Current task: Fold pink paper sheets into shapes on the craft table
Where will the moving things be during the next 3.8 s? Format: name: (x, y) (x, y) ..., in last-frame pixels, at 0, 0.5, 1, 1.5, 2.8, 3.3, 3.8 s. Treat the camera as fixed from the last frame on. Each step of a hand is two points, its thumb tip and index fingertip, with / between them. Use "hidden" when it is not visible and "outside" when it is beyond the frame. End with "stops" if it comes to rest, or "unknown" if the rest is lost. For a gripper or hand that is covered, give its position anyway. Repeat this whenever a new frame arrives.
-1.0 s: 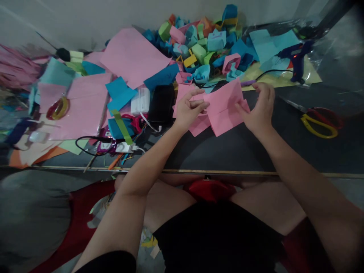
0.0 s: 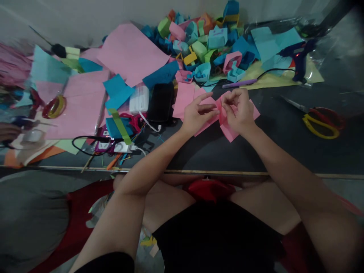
pink paper sheet: (230, 114) (231, 114) (231, 112) (231, 111) (229, 110) (228, 110) (216, 107)
left hand: (219, 113)/(212, 93) (218, 110)/(214, 95) (216, 107)/(213, 91) (214, 112)/(215, 97) (214, 107)/(208, 100) (214, 107)/(206, 104) (198, 95)/(194, 87)
right hand: (221, 104)/(222, 95) (218, 106)/(219, 99) (216, 108)/(217, 107) (219, 110)/(218, 111) (215, 109)/(218, 108) (221, 104)/(224, 110) (223, 105)/(222, 101)

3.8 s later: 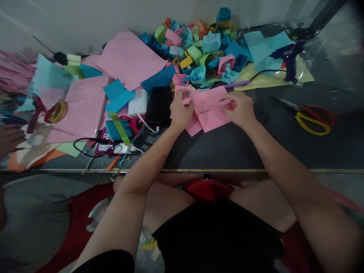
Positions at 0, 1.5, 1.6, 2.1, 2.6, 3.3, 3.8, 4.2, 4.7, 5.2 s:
pink paper sheet: (212, 108) (217, 99) (217, 98) (205, 96) (211, 99) (207, 97) (209, 117) (210, 130) (216, 124) (212, 130)
left hand: (194, 97)/(190, 89) (210, 117)/(213, 116) (210, 116)/(213, 116) (194, 107)/(201, 103) (200, 113)/(209, 109) (196, 105)/(201, 102) unknown
right hand: (218, 106)/(218, 102) (218, 118)/(219, 117) (218, 117)/(220, 118) (235, 103)/(236, 100) (228, 109)/(226, 106) (247, 98)/(251, 92) (241, 84)/(239, 85) (213, 114)/(221, 102) (225, 107)/(224, 101) (221, 111)/(221, 107)

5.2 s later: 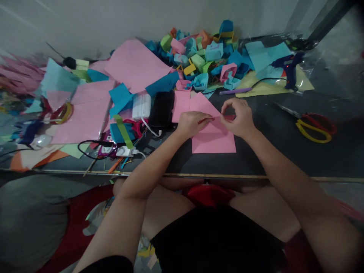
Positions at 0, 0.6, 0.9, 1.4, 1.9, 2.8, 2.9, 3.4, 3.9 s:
pink paper sheet: (214, 135) (211, 134) (211, 131) (216, 124) (218, 122) (222, 121) (222, 121) (224, 133) (223, 141)
left hand: (212, 118)/(211, 118) (211, 118)/(211, 118) (208, 116)/(209, 116) (207, 110)/(205, 110) (213, 126)/(210, 101) (211, 117)/(210, 113) (213, 117)/(212, 112) (212, 114)/(212, 108) (216, 118)/(214, 116)
right hand: (223, 117)/(223, 112) (224, 119)/(224, 111) (231, 114)/(231, 106) (219, 115)/(221, 110) (220, 112)/(225, 113) (228, 109)/(227, 104) (228, 106)/(224, 100) (221, 110)/(223, 115) (214, 116)/(215, 122)

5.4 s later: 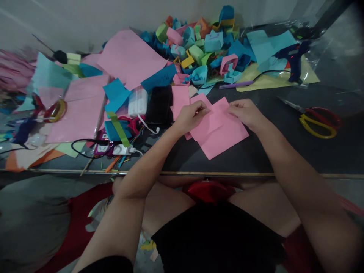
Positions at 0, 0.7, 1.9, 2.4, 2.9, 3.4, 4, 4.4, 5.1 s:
pink paper sheet: (219, 129) (215, 142) (214, 139) (210, 133) (213, 137) (208, 130) (211, 136) (210, 135) (212, 122)
left hand: (210, 110)/(204, 114) (213, 121)/(210, 122) (215, 121)/(209, 121) (209, 116)/(203, 116) (213, 118)/(207, 119) (208, 114)/(202, 113) (210, 118)/(204, 119) (209, 117)/(205, 116) (199, 101)/(196, 102)
right hand: (225, 111)/(235, 115) (216, 122)/(213, 106) (218, 120)/(214, 108) (232, 110)/(232, 96) (216, 118)/(211, 104) (227, 109)/(226, 94) (215, 113)/(211, 108) (221, 112)/(219, 102) (215, 117)/(213, 108)

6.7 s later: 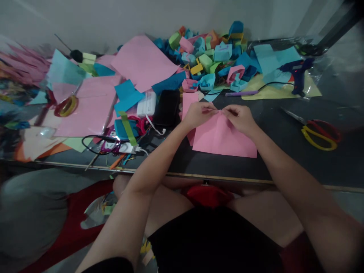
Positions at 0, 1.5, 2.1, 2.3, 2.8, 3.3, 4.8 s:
pink paper sheet: (224, 134) (225, 138) (226, 139) (226, 137) (225, 137) (226, 136) (220, 114)
left hand: (218, 111)/(216, 113) (222, 112)/(219, 113) (215, 112)/(207, 119) (214, 110)/(203, 119) (217, 110)/(202, 118) (215, 108)/(202, 118) (195, 95)/(187, 107)
right hand: (220, 111)/(220, 115) (220, 109)/(220, 115) (220, 114)/(235, 122) (221, 111)/(235, 120) (220, 111)/(235, 121) (221, 109)/(235, 121) (238, 96)/(239, 109)

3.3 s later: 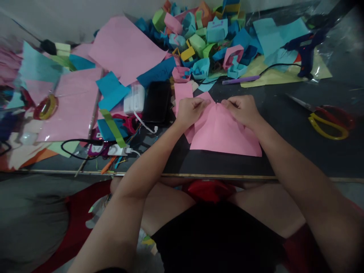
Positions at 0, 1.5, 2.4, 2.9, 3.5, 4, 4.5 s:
pink paper sheet: (225, 130) (218, 105) (217, 95) (218, 93) (213, 94) (217, 116) (224, 126)
left hand: (212, 99)/(198, 111) (188, 85)/(181, 99) (187, 85)/(183, 93) (183, 82)/(182, 81) (212, 99)/(210, 97) (218, 106)/(219, 104) (224, 95)/(220, 90)
right hand: (218, 100)/(235, 112) (237, 83)/(239, 98) (240, 82)/(246, 97) (246, 82)/(253, 97) (260, 66)/(269, 54) (222, 94)/(224, 90) (224, 97)/(222, 104)

